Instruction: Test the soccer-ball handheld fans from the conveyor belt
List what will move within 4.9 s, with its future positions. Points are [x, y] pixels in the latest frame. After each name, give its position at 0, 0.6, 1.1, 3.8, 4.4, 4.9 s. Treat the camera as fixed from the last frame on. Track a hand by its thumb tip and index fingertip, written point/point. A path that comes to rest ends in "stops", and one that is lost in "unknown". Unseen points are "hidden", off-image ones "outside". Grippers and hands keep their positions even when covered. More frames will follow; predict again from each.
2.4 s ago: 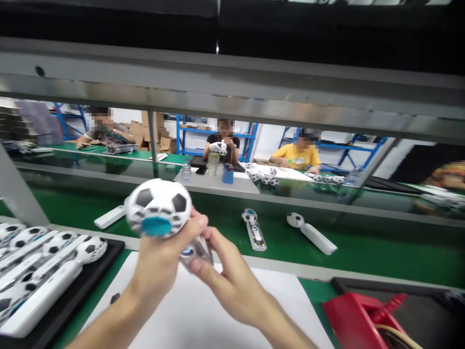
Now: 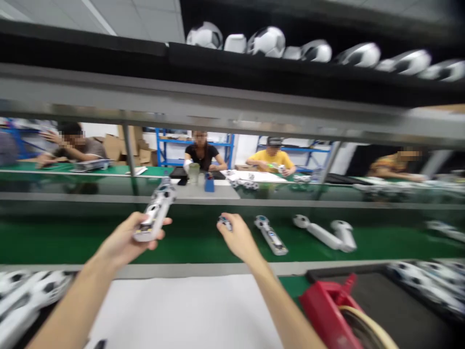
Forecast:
soccer-ball handheld fan: [225, 223] hidden hidden hidden [251, 243] [251, 243]
soccer-ball handheld fan: [155, 212] [196, 237] [205, 239] [263, 232] [148, 314] [144, 295]
left hand: [152, 217]/[161, 213] [196, 250]/[204, 224] [209, 265]/[208, 227] [158, 217]/[162, 222] [185, 240]/[182, 251] [169, 231]/[168, 250]
right hand: [220, 223]/[221, 215] [205, 222]/[207, 198] [209, 225]/[215, 193] [237, 219]/[241, 218] [133, 319]/[144, 294] outside/[130, 320]

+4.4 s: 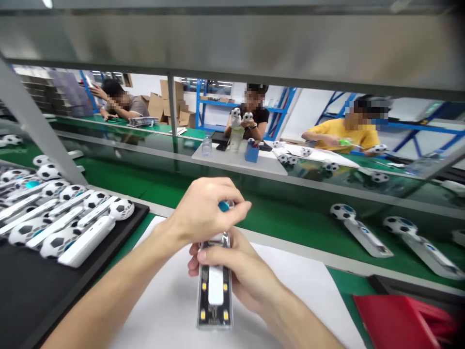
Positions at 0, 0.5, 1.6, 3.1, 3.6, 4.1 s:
soccer-ball handheld fan: [217, 267] [226, 246] [210, 231] [441, 246] stops
soccer-ball handheld fan: hidden hidden hidden [94, 174] [99, 172] [181, 165]
left hand: [249, 203]/[243, 214] [231, 188]/[229, 208] [226, 184]/[220, 192] [179, 170]/[174, 163] [135, 174]/[131, 169] [177, 165]/[171, 163]
right hand: [197, 262]/[202, 241] [187, 290]/[193, 261] [192, 254]/[198, 238] [231, 223]/[226, 225] unknown

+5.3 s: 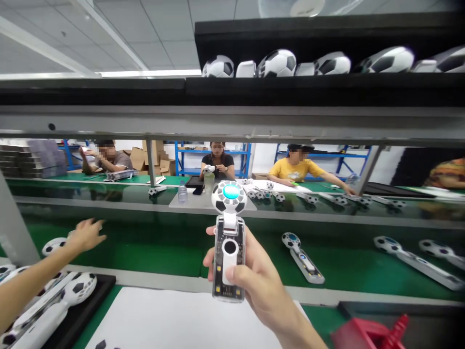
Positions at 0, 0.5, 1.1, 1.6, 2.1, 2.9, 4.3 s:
soccer-ball handheld fan: [230, 240] [223, 230] [252, 232] hidden hidden [281, 251] [282, 240]
soccer-ball handheld fan: [58, 245] [85, 237] [106, 231] [156, 240] [179, 237] hidden [160, 231]
right hand: [225, 271]/[215, 229] [228, 265]/[214, 229] [236, 264]/[225, 225] [257, 274]/[240, 225] [276, 260]/[249, 230] [267, 229]/[243, 236] [260, 223]/[261, 218]

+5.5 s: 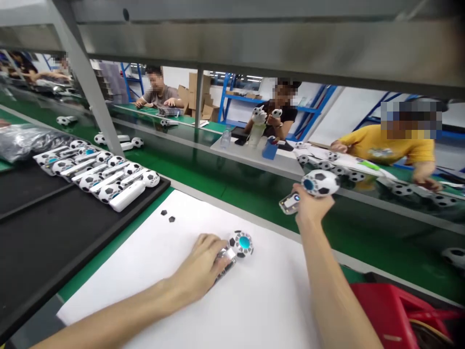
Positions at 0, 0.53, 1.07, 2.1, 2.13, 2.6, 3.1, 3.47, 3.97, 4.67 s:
soccer-ball handheld fan: [309, 192] [276, 233] hidden [256, 268] [266, 263] [279, 201] [279, 195] [292, 197] [302, 196] [334, 194]
soccer-ball handheld fan: [231, 254] [224, 254] [221, 256] [220, 258] [220, 258] [224, 255] [225, 257] [227, 258] [231, 235] [261, 188]
left hand: [229, 255]/[232, 244] [219, 286]/[226, 256] [207, 300]/[219, 277] [208, 300]/[218, 272] [206, 298]/[218, 267] [208, 295]/[221, 261] [209, 293]/[222, 269] [211, 290]/[223, 270] [231, 254]/[226, 236] [269, 197]/[254, 173]
right hand: [294, 182]/[305, 183] [244, 216]/[251, 214] unknown

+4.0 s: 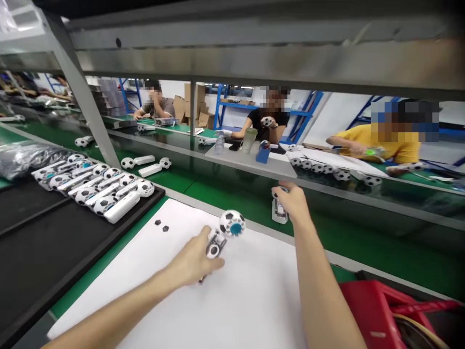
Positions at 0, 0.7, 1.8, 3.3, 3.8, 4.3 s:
soccer-ball handheld fan: [289, 199] [310, 197] stops
soccer-ball handheld fan: [221, 241] [270, 178] [252, 180] [245, 187] hidden hidden
soccer-ball handheld fan: [155, 168] [155, 168] [155, 168] [155, 168] [197, 181] [197, 163]
left hand: [221, 260]/[217, 242] [249, 203]/[238, 180] [254, 222]/[252, 187] [236, 209]/[235, 171] [197, 193]/[193, 181] [195, 161]/[200, 164]

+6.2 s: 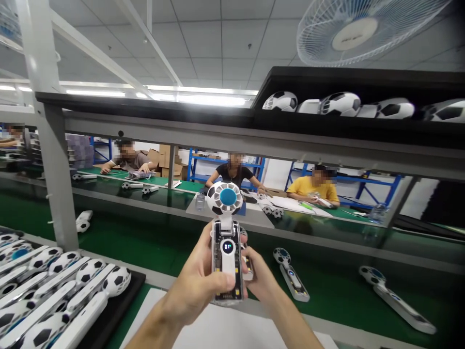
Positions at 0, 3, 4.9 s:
soccer-ball handheld fan: [227, 242] [196, 260] [206, 256]
left hand: [242, 274]/[236, 235] [215, 249]/[204, 247] [211, 269]/[204, 250]

